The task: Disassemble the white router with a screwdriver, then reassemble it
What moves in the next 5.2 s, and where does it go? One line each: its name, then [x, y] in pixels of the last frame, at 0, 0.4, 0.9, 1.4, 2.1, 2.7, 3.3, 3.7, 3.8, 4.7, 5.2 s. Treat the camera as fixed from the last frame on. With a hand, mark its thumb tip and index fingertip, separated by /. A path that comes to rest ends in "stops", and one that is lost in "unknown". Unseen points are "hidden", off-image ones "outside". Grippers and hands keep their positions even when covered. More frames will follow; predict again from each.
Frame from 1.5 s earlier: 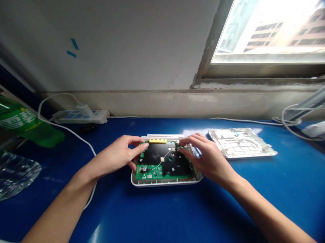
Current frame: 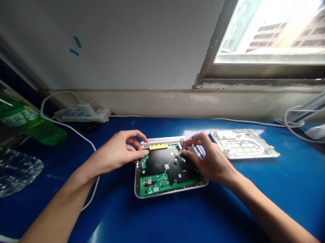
left hand: [151, 153]/[147, 144] [150, 152]/[149, 143] [150, 151]/[145, 142] [151, 154]/[146, 144] [151, 155]/[146, 146] [153, 156]/[151, 142] [145, 165]/[151, 146] [141, 170]/[151, 147] [141, 169]/[151, 147] [136, 173]/[151, 150] [143, 165]/[153, 149]
right hand: [185, 149]/[191, 146] [185, 150]/[192, 146] [184, 152]/[191, 146] [186, 152]/[192, 146] [186, 154]/[194, 150] [184, 153]/[189, 152] [186, 153]/[188, 154] [186, 153]/[187, 154] [186, 153]/[187, 154] [185, 154]/[186, 155] [186, 156]/[186, 157]

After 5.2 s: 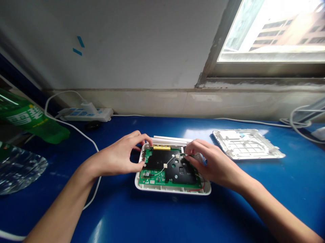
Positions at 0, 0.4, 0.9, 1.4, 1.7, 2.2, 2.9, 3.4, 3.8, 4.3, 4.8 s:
white router housing with antennas: [173, 168] [172, 167] [173, 167] [173, 167] [170, 165] [170, 165] [170, 164] [170, 164] [170, 164] [170, 161] [171, 161]
green circuit board with black heatsink: [170, 168] [170, 168] [170, 168] [170, 167] [168, 164] [168, 164] [167, 163] [167, 164] [167, 163] [167, 161] [168, 160]
screwdriver with clear and red handle: hidden hidden hidden hidden hidden [211, 161] [211, 161] [211, 161] [214, 161] [223, 137] [206, 157]
left hand: [145, 164]/[154, 149] [148, 162]/[157, 147] [145, 160]/[154, 148] [145, 157]/[154, 147] [144, 155]/[152, 146] [161, 171]/[167, 147] [161, 179]/[169, 147] [164, 182]/[170, 147] [163, 181]/[170, 148] [164, 177]/[169, 147] [164, 175]/[172, 147]
right hand: [188, 155]/[188, 157] [187, 153]/[189, 155] [189, 153]/[189, 156] [188, 152]/[187, 156] [185, 152]/[187, 152] [201, 143]/[204, 141] [204, 148]/[205, 143] [202, 150]/[199, 143] [202, 148]/[198, 142] [215, 125]/[213, 121] [201, 145]/[196, 138]

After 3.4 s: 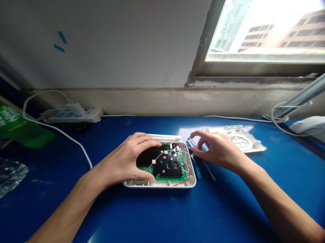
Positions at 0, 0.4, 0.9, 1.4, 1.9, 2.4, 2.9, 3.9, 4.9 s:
white perforated router cover: [236, 138] [236, 138] [236, 138] [236, 138] [236, 138] [235, 142] [224, 130] [144, 134] [146, 138]
screwdriver with clear and red handle: [201, 157] [202, 157] [211, 134] [196, 154] stops
blue fiber connector on thin wire: [198, 172] [198, 172] [198, 172] [198, 172] [198, 172] [198, 172] [198, 172] [199, 170] [201, 124]
left hand: [155, 181]/[161, 146] [154, 180]/[161, 147] [155, 176]/[160, 146] [155, 174]/[163, 146] [171, 153]/[174, 142] [211, 158]/[212, 151] [201, 129]/[194, 119] [131, 130]/[131, 116] [134, 131]/[135, 118]
right hand: [193, 147]/[190, 140] [191, 146]/[188, 139] [203, 122]/[202, 118] [191, 143]/[187, 136] [224, 121]/[221, 119] [225, 137]/[225, 129] [210, 126]/[214, 117] [190, 154]/[188, 156] [194, 130]/[185, 127]

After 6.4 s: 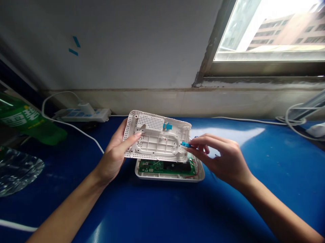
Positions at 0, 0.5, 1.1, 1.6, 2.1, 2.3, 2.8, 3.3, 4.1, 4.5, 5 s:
white perforated router cover: [157, 137] [161, 140] [158, 137] [161, 142] [161, 148] stops
blue fiber connector on thin wire: [186, 144] [188, 138] [187, 139] [186, 139] [182, 142] [182, 141] [181, 140] [180, 141] [180, 140] stops
left hand: [143, 130]/[141, 113] [145, 132]/[145, 116] [142, 130]/[141, 114] [146, 132]/[146, 116] [147, 135]/[149, 119] [146, 135]/[149, 119] [146, 135]/[150, 120] [148, 135]/[153, 121] [148, 134]/[151, 118] [148, 134]/[151, 118] [149, 135]/[153, 120]
right hand: [189, 149]/[190, 147] [191, 143]/[190, 141] [195, 144]/[192, 142] [194, 142]/[191, 139] [190, 143]/[185, 140] [190, 143]/[186, 139] [189, 142]/[185, 141] [187, 144]/[184, 142] [187, 143]/[182, 138] [186, 142]/[183, 138] [187, 143]/[179, 139]

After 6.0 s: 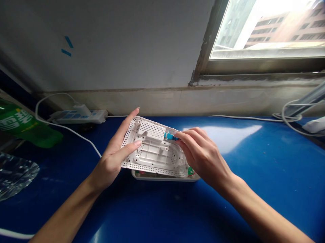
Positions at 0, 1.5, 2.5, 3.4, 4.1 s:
white perforated router cover: [155, 146] [153, 149] [154, 148] [147, 130] [153, 129]
blue fiber connector on thin wire: [173, 138] [173, 140] [174, 138] [168, 125] [171, 125]
left hand: [143, 137]/[137, 109] [142, 138]/[139, 111] [138, 135]/[137, 109] [131, 132]/[121, 104] [130, 130]/[126, 117]
right hand: [180, 141]/[173, 137] [183, 145]/[175, 146] [181, 142]/[180, 139] [186, 140]/[186, 122] [189, 139]/[188, 121]

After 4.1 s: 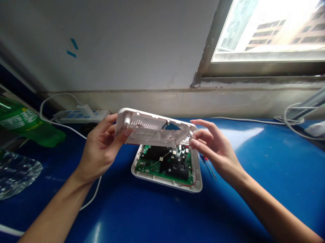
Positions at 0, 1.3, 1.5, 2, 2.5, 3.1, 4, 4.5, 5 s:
white router housing with antennas: [167, 165] [167, 165] [167, 165] [167, 165] [167, 167] [167, 167] [159, 163] [169, 160] [177, 161]
white perforated router cover: [156, 130] [169, 155] [169, 155] [170, 160] [169, 160] [167, 162] [159, 160] [169, 159] [176, 161]
left hand: [133, 131]/[129, 118] [151, 148]/[140, 148] [152, 154]/[141, 150] [153, 156]/[148, 147] [143, 136]/[147, 135] [148, 139]/[150, 137] [145, 133]/[151, 135] [146, 132]/[153, 130] [151, 135]/[156, 134]
right hand: [192, 141]/[191, 123] [194, 183]/[184, 134] [195, 188]/[182, 136] [195, 192]/[177, 143] [188, 189]/[175, 146] [185, 195]/[171, 150] [176, 193]/[166, 151] [192, 142]/[196, 126] [191, 134]/[182, 135]

